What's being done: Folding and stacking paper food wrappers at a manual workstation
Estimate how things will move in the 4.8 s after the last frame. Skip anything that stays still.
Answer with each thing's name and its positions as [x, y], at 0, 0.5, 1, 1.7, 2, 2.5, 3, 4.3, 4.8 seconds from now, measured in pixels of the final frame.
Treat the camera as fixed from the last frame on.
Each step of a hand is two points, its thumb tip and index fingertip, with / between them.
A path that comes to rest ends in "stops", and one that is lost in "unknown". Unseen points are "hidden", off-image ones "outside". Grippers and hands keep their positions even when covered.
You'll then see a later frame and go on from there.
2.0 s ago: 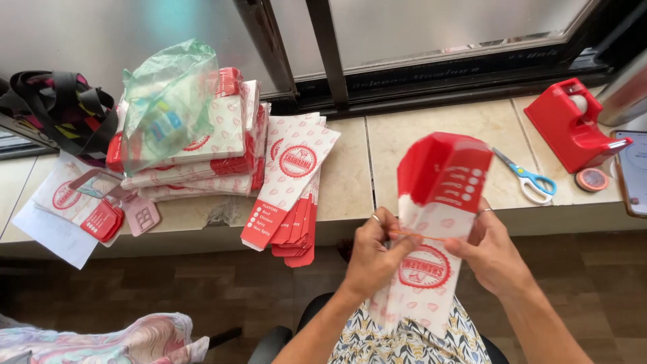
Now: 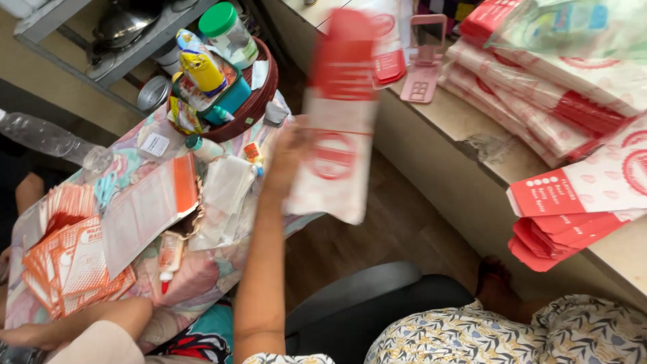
banded bundle of red and white wrappers: [339, 126] [283, 160] [316, 138] stops
red and white shawarma wrapper: [602, 177] [602, 177] [602, 177] outside outside outside outside outside outside
left hand: [319, 133]/[318, 126] [260, 161]/[257, 149] [535, 166]/[536, 155] [621, 237]/[637, 209] outside outside outside [410, 42]/[406, 38] [385, 65]/[373, 60]

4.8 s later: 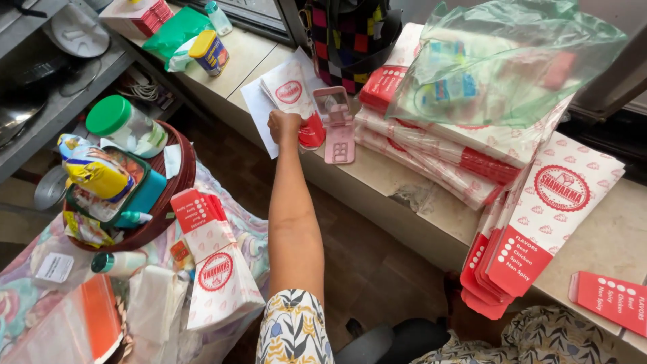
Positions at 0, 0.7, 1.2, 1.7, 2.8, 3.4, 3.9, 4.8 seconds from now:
stack of red and white shawarma wrappers: [295, 103] [480, 153] outside outside outside outside outside outside
white paper with handwritten count: hidden hidden outside outside outside [599, 360] outside [616, 330]
thin yellow rubber band: hidden [485, 176] [602, 334] outside outside outside outside outside
left hand: [300, 124]/[288, 120] [474, 208]/[459, 165] outside outside outside outside outside outside

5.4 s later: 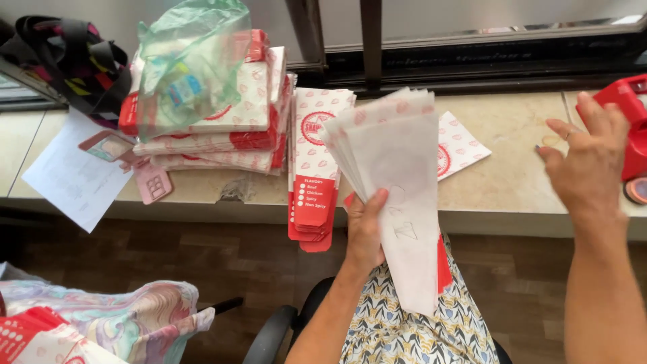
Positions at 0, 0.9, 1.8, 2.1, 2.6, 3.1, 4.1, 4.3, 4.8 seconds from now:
stack of red and white shawarma wrappers: [389, 182] [347, 209] [4, 183] [40, 208] [364, 52] [445, 158] [437, 159] [438, 172] [449, 181]
white paper with handwritten count: [406, 202] [433, 207] [98, 167] stops
red and white shawarma wrapper: [453, 152] [453, 152] [453, 152] [409, 165] [523, 249] [624, 263] [437, 304] [433, 293] [442, 292]
left hand: [384, 190]/[387, 175] [382, 253]/[377, 215] [45, 162]/outside outside/[2, 173] [309, 97]/[317, 36] [463, 202]/[459, 141] [433, 291]/[430, 291] [433, 279]/[431, 261] [440, 279]/[438, 266]
right hand: [529, 146]/[542, 124] [438, 199]/[448, 214] [449, 213]/[446, 202] [408, 220]/[406, 187] [539, 277]/[546, 224] outside [449, 160]/[434, 130] [447, 168]/[431, 142] [459, 175]/[445, 159]

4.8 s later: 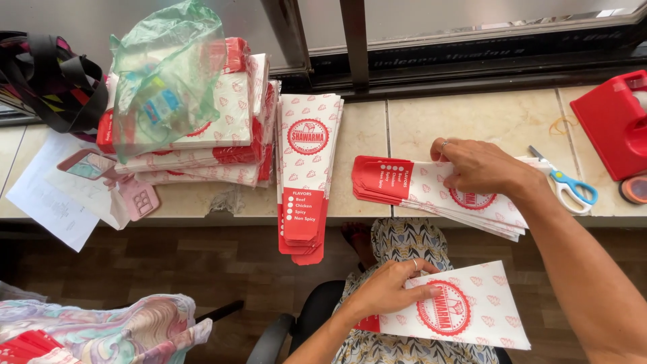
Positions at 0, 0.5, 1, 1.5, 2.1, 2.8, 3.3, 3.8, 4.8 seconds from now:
stack of red and white shawarma wrappers: [445, 189] [433, 181] [441, 181] stops
red and white shawarma wrapper: [440, 308] [439, 307] [445, 294] [445, 262] [450, 258] [458, 243] [479, 224] outside [468, 179]
left hand: [438, 290]/[436, 274] [430, 297]/[427, 285] [424, 316]/[424, 269] [443, 304]/[415, 234] [425, 301]/[414, 260] [408, 264]/[400, 266] [389, 215]/[379, 225] [425, 183]/[427, 179] [337, 188]/[318, 173]
right hand: [455, 180]/[440, 163] [426, 229]/[433, 192] [442, 147]/[443, 135] [483, 217]/[467, 195] [521, 212]/[500, 192] [501, 232]/[503, 225] [571, 219]/[590, 216] outside [545, 164]/[557, 167]

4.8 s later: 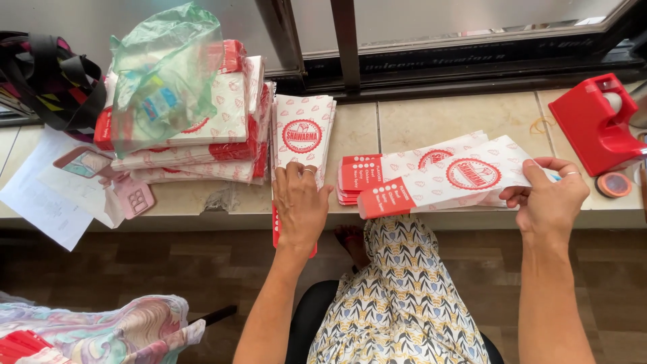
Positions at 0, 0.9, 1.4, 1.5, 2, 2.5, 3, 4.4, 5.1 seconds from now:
red and white shawarma wrapper: [455, 179] [426, 177] [426, 177] [426, 177] [426, 177] hidden hidden hidden hidden
thin bunch of red and white shawarma wrappers: [300, 160] [289, 126] [416, 203] [416, 206] [416, 225] [395, 227] [316, 214] [255, 228] [369, 243]
red and white shawarma wrapper: hidden hidden hidden hidden hidden [476, 202] [431, 170] hidden hidden
red and white shawarma wrapper: hidden hidden hidden hidden hidden hidden hidden [447, 163] [427, 169]
left hand: [330, 188]/[311, 173] [277, 168]/[275, 163] [395, 266]/[377, 196] [383, 246]/[367, 192] [383, 260]/[378, 213] [351, 273]/[342, 218] [294, 271]/[273, 222] [228, 295]/[201, 253] [323, 292]/[314, 241]
right hand: [527, 164]/[538, 167] [441, 203]/[440, 185] [468, 198]/[477, 190] [479, 202]/[488, 176] [488, 214]/[499, 194] [512, 179]/[512, 175] [516, 155]/[513, 150] [509, 160]/[509, 158] [473, 197]/[468, 183]

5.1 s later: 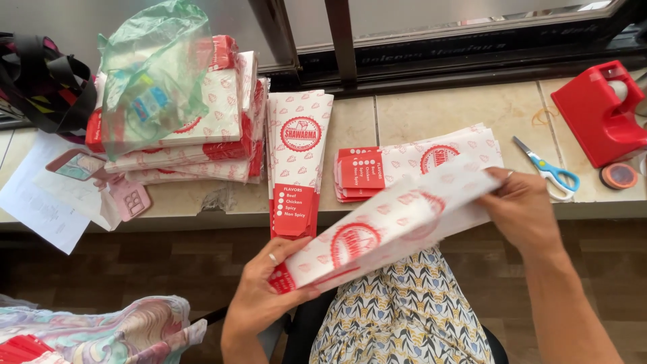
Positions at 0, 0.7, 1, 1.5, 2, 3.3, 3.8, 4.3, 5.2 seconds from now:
thin bunch of red and white shawarma wrappers: [364, 241] [370, 239] [386, 241] [241, 250] [370, 249] [380, 246] [247, 251] [370, 249] [376, 241]
red and white shawarma wrapper: [425, 212] [424, 168] [424, 168] hidden hidden hidden hidden hidden hidden
red and white shawarma wrapper: hidden hidden hidden [445, 163] [427, 169] hidden hidden hidden hidden
left hand: [319, 290]/[308, 240] [331, 288]/[322, 237] [340, 289]/[331, 236] [214, 319]/[185, 276] [329, 297]/[319, 243] [338, 290]/[324, 241] [224, 314]/[197, 272] [333, 293]/[320, 245] [337, 285]/[326, 236]
right hand: [469, 191]/[464, 177] [439, 224]/[440, 191] [456, 209]/[457, 190] [499, 155]/[503, 145] [441, 214]/[439, 203] [454, 212]/[460, 211] [511, 149]/[511, 143] [446, 210]/[445, 197] [440, 226]/[443, 202]

